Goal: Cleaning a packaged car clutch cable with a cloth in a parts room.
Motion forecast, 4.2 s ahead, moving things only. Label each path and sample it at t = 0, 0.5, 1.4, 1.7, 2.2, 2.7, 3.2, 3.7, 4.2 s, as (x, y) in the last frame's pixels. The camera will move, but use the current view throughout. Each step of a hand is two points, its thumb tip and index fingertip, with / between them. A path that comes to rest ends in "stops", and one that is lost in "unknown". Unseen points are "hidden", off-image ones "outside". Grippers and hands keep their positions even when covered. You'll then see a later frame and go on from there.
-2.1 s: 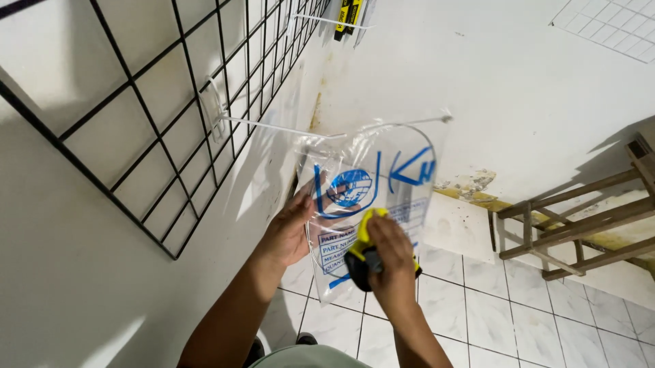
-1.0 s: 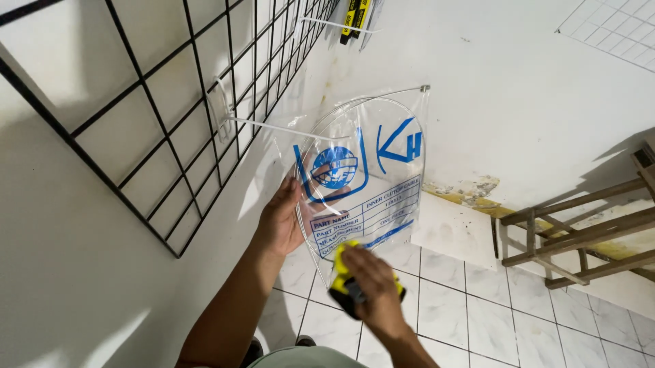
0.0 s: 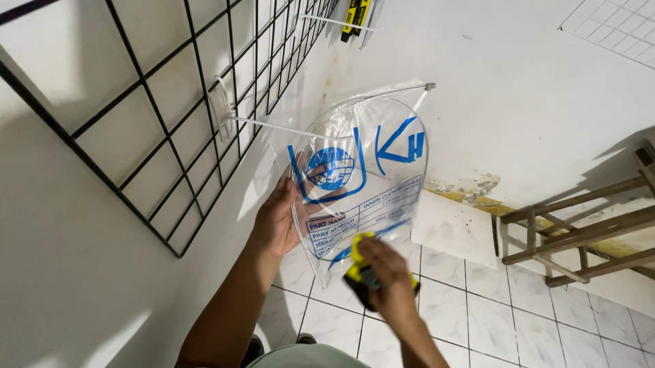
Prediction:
clutch cable in clear plastic bag with blue print: (360, 184) (377, 199) (376, 186) (365, 181) (360, 182) (363, 185) (383, 195) (384, 199) (374, 194)
yellow and gray cleaning cloth: (374, 272) (417, 243) (350, 267) (376, 261) (381, 261) (411, 260) (348, 248) stops
left hand: (294, 185)/(308, 154) (315, 194)/(333, 168) (317, 192)/(331, 168) (307, 187)/(321, 161) (303, 186)/(316, 155) (301, 187)/(317, 158) (327, 215)/(337, 189) (325, 220)/(337, 191) (321, 224)/(332, 198)
right hand: (350, 278)/(358, 245) (419, 236)/(433, 219) (332, 283)/(324, 256) (374, 271)/(370, 240) (380, 275)/(368, 242) (425, 265)/(420, 230) (336, 260)/(336, 219) (334, 255)/(332, 215) (334, 255)/(326, 219)

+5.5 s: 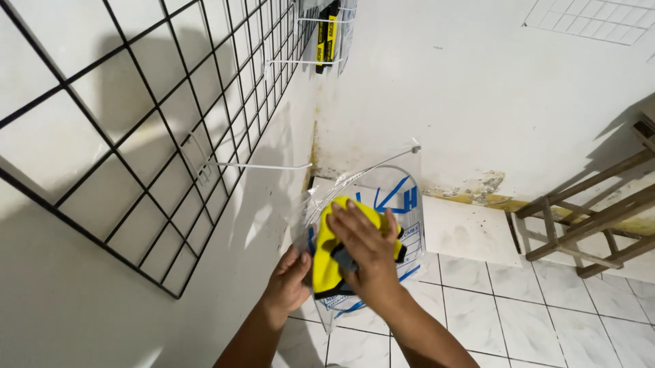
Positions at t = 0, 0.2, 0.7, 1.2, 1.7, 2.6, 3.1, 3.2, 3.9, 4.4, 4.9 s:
clutch cable in clear plastic bag with blue print: (366, 233) (349, 243) (346, 245) (345, 242) (330, 209) (318, 208) (320, 207) (318, 206) (322, 226) (343, 239) (372, 260)
yellow and gray cleaning cloth: (348, 247) (378, 221) (378, 227) (380, 231) (352, 278) (347, 293) (348, 301) (364, 283) (393, 252) (406, 257) (355, 268)
left hand: (308, 258)/(320, 235) (303, 266)/(313, 235) (296, 263)/(308, 234) (295, 258)/(306, 227) (284, 237)/(285, 204) (271, 237)/(269, 205) (271, 239)/(268, 206) (271, 240)/(264, 207) (271, 252)/(262, 220) (290, 256)/(298, 239) (328, 278)/(338, 256)
right hand: (342, 249)/(331, 214) (365, 214)/(369, 184) (373, 222)/(376, 190) (373, 224)/(375, 195) (346, 277)/(344, 248) (334, 289)/(333, 263) (334, 307)/(327, 281) (345, 292)/(341, 264) (386, 253)/(373, 223) (409, 250)/(419, 221) (340, 258)/(346, 224)

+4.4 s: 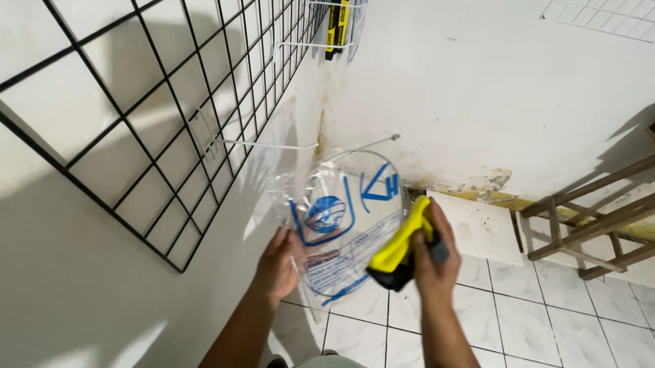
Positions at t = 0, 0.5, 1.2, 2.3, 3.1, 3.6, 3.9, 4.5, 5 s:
clutch cable in clear plastic bag with blue print: (346, 225) (373, 247) (368, 253) (362, 270) (338, 257) (346, 265) (341, 259) (334, 272) (357, 272)
yellow and gray cleaning cloth: (407, 245) (356, 254) (357, 253) (432, 265) (437, 238) (353, 247) (380, 225) (422, 239) (415, 249)
left hand: (292, 239)/(300, 223) (329, 263)/(340, 243) (331, 281)/(344, 270) (294, 265)/(316, 226) (284, 230)/(306, 203) (322, 252)/(340, 226) (305, 244)/(325, 220) (254, 226)/(267, 204) (272, 231)/(267, 200)
right hand: (411, 239)/(423, 210) (342, 243)/(349, 210) (330, 256)/(333, 236) (432, 242)/(435, 229) (458, 226)/(472, 209) (340, 254)/(350, 216) (366, 220)/(371, 200) (467, 212)/(430, 194) (393, 253)/(401, 229)

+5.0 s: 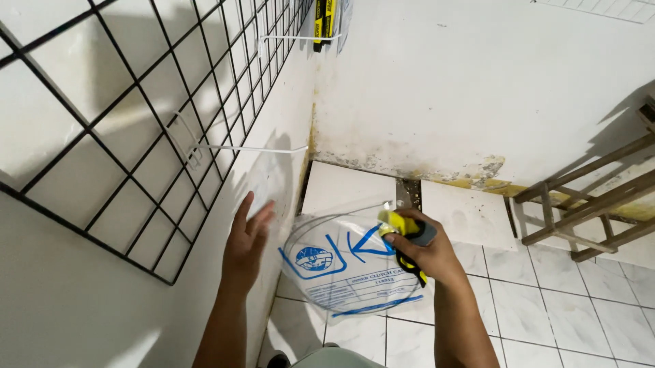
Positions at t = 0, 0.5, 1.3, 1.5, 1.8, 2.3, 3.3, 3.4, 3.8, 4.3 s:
clutch cable in clear plastic bag with blue print: (350, 263) (347, 281) (333, 267) (336, 248) (337, 255) (338, 263) (341, 235) (343, 234) (344, 230) (341, 238)
yellow and gray cleaning cloth: (407, 237) (378, 249) (413, 263) (439, 250) (379, 242) (387, 254) (430, 236) (413, 237) (356, 232) (369, 222)
left hand: (261, 226)/(255, 195) (339, 224)/(339, 223) (308, 207)/(310, 209) (322, 212)/(320, 212) (357, 227)/(352, 227) (328, 217)/(322, 205) (298, 223)/(302, 210) (301, 226)/(304, 213) (308, 234)/(313, 219) (306, 238)/(312, 222)
right hand: (385, 243)/(393, 218) (365, 257)/(360, 236) (398, 278)/(398, 250) (427, 255)/(427, 225) (390, 254)/(387, 211) (368, 246)/(371, 230) (428, 222)/(433, 207) (405, 222)/(409, 204) (339, 234)/(336, 209) (347, 221)/(346, 199)

